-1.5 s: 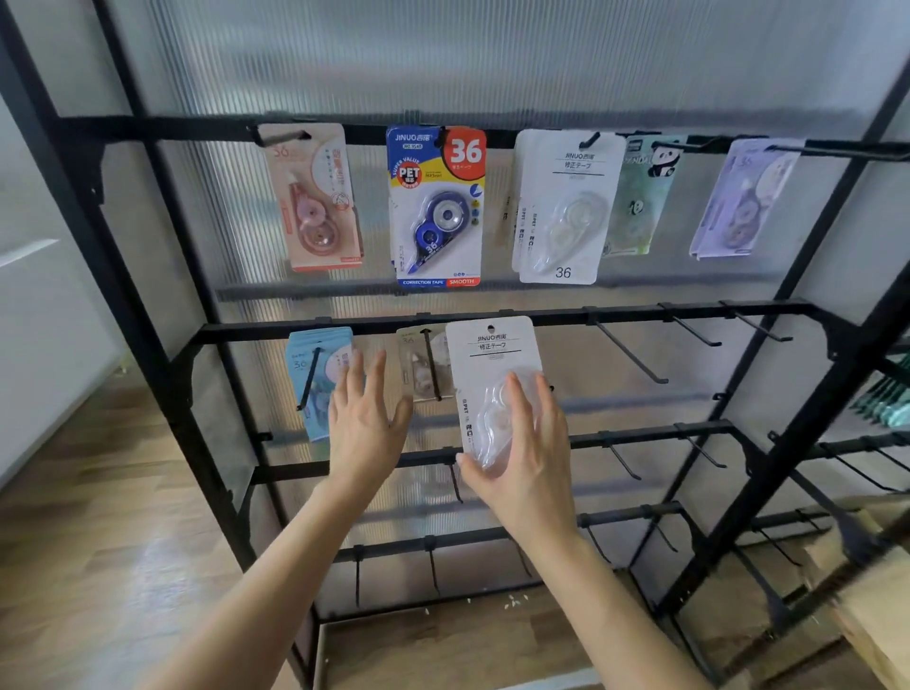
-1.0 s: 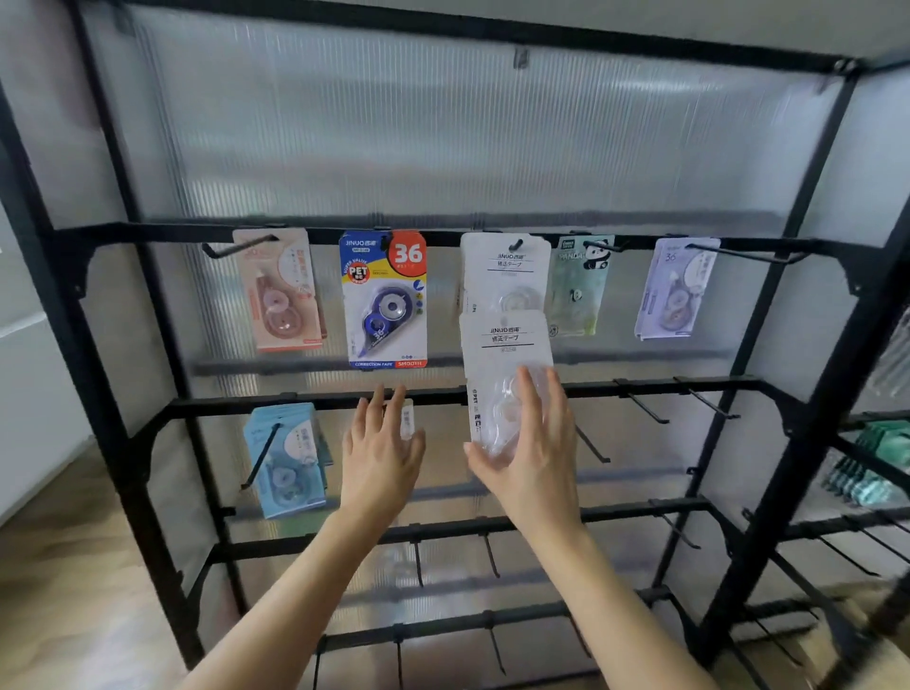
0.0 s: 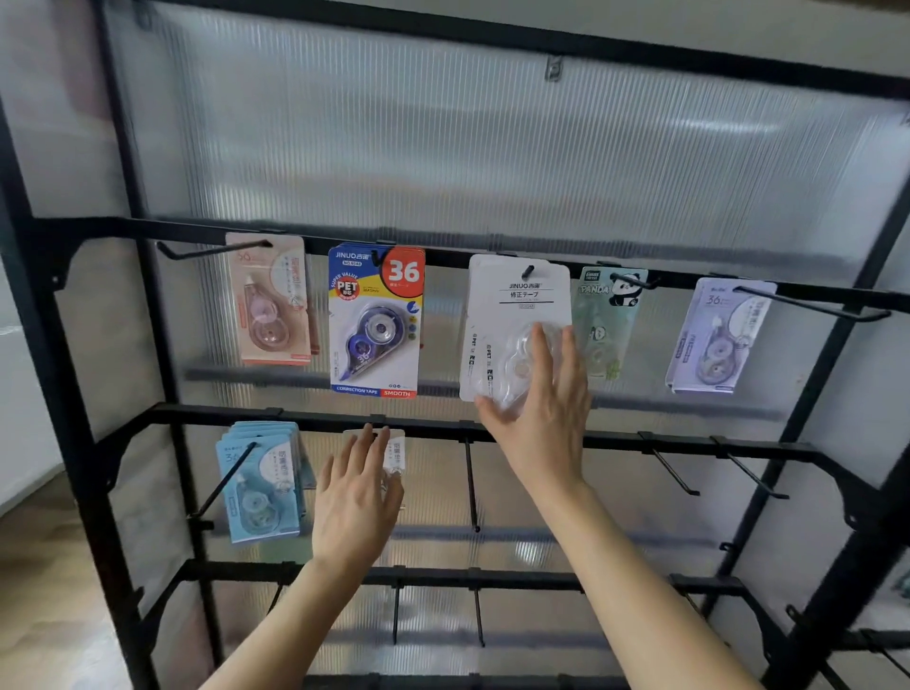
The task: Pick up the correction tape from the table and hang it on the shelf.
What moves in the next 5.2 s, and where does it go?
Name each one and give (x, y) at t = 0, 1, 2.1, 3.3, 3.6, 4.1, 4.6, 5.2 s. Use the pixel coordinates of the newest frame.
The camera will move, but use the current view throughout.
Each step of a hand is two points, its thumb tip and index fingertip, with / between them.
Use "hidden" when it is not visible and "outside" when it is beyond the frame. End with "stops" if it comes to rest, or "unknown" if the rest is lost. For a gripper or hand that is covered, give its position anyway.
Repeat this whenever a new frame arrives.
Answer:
right hand: (475, 396)/(535, 328) (475, 522)/(522, 433) unknown

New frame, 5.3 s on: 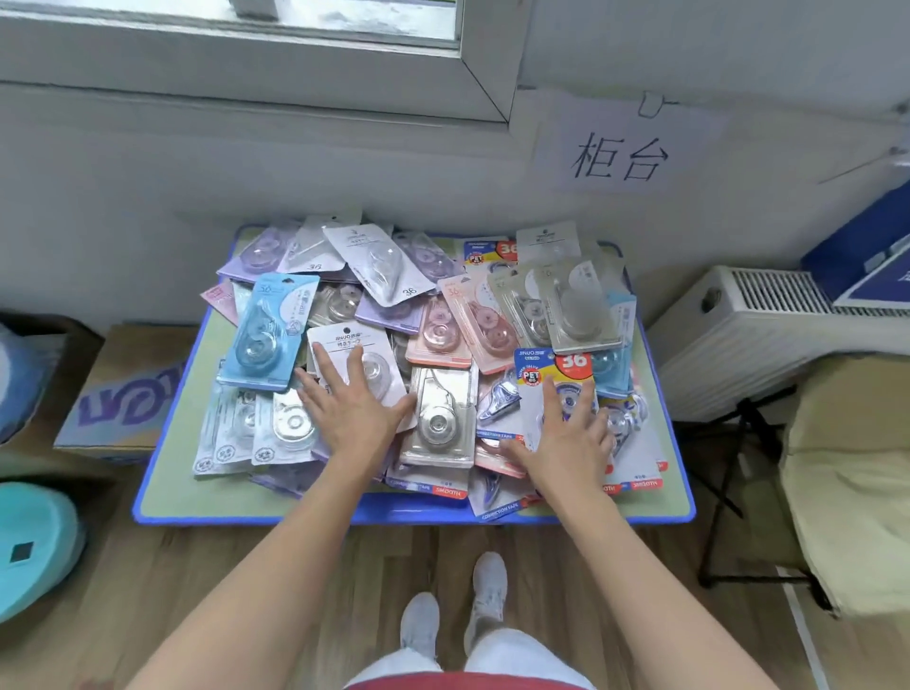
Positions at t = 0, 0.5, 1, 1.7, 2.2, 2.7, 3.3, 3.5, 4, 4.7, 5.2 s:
white correction tape pack: (360, 371) (357, 383) (367, 439) outside outside hidden hidden hidden hidden hidden hidden
blue and red correction tape pack: (557, 398) (557, 405) (561, 468) outside outside hidden hidden hidden hidden hidden hidden
left hand: (412, 392)/(353, 343) (408, 399)/(352, 345) (419, 464)/(373, 388) outside outside unknown
right hand: (501, 434)/(553, 369) (519, 433)/(566, 371) (516, 505)/(578, 439) outside outside unknown

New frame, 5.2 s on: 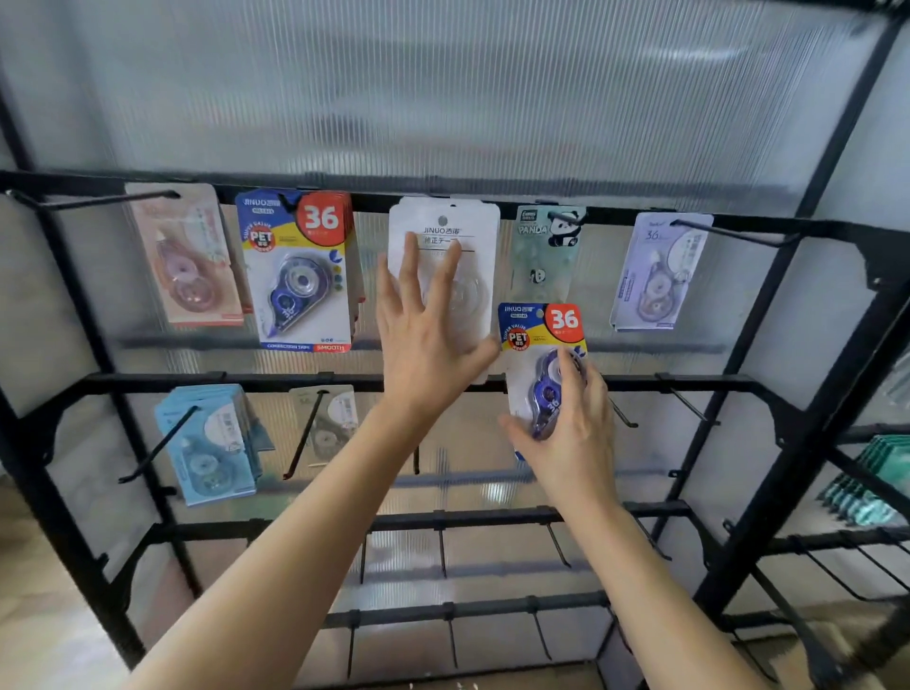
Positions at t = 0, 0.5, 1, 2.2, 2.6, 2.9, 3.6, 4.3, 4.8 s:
white correction tape pack: (445, 277) (448, 271) (449, 276) (459, 293) stops
blue and red correction tape pack: (545, 378) (542, 374) (554, 395) (346, 351) (308, 284) (310, 269) (307, 299) stops
left hand: (492, 328)/(450, 244) (496, 316)/(461, 224) (501, 336)/(456, 256) (153, 303)/(92, 211) (128, 228)/(57, 125) (137, 238)/(59, 128) (154, 294)/(84, 189) (263, 546)/(225, 458) outside
right hand: (504, 420)/(561, 353) (502, 417)/(560, 352) (511, 438)/(571, 370) (286, 405)/(357, 325) (254, 340)/(312, 262) (259, 327)/(314, 252) (273, 371)/(299, 280) (321, 575)/(369, 478) outside

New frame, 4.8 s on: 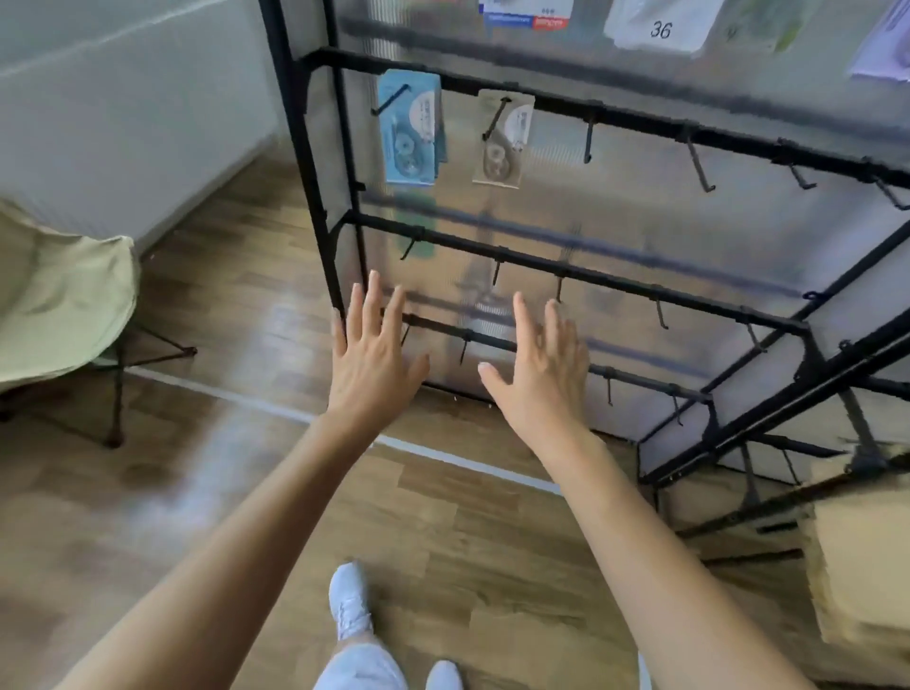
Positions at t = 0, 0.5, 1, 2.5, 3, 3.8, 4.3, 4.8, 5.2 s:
left hand: (422, 345)/(395, 278) (77, 542)/outside outside unknown
right hand: (484, 356)/(524, 287) (172, 516)/(186, 408) outside unknown

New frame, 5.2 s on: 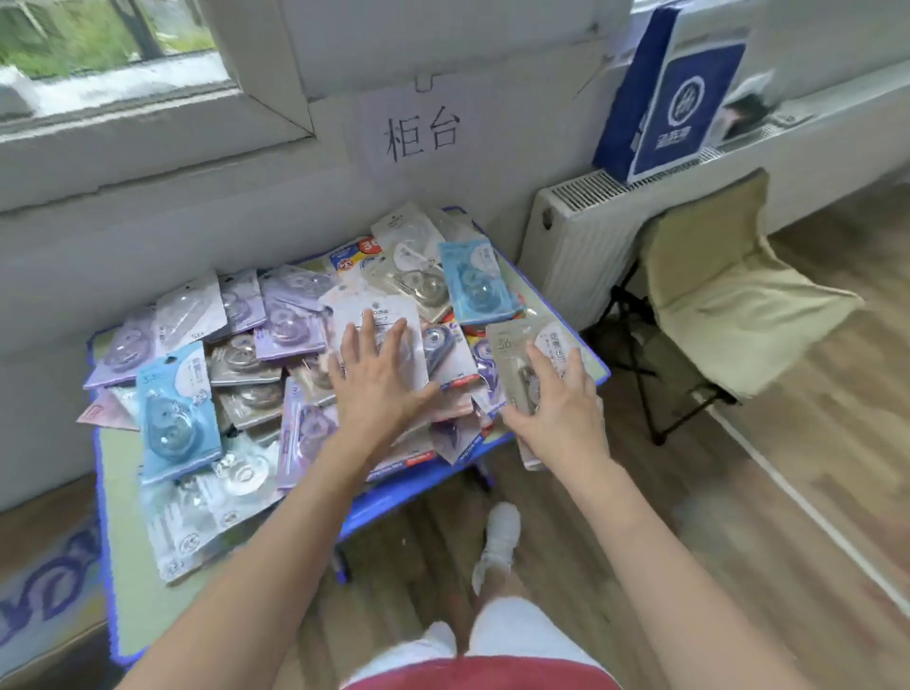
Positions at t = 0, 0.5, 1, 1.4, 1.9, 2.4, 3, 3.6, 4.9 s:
white correction tape pack: (381, 349) (756, 550) outside outside hidden hidden hidden outside hidden
gray-brown correction tape pack: (537, 381) (899, 688) outside hidden hidden hidden hidden outside outside
left hand: (438, 376)/(399, 316) (758, 580)/(748, 472) outside outside unknown
right hand: (500, 406)/(529, 340) outside outside unknown

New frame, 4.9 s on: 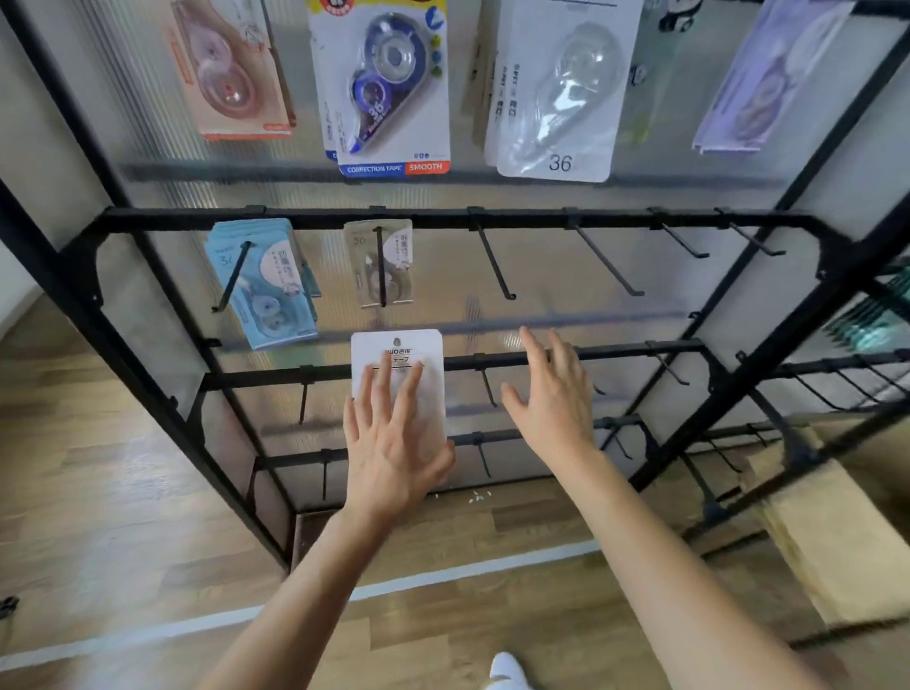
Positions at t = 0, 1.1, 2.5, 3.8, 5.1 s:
white correction tape pack: (398, 401) (599, 351) (536, 253) (531, 474) hidden
left hand: (451, 442)/(415, 362) (555, 399)/(523, 321) (513, 307)/(490, 244) outside unknown
right hand: (503, 379)/(527, 323) (586, 291)/(597, 239) (571, 298)/(577, 252) outside unknown

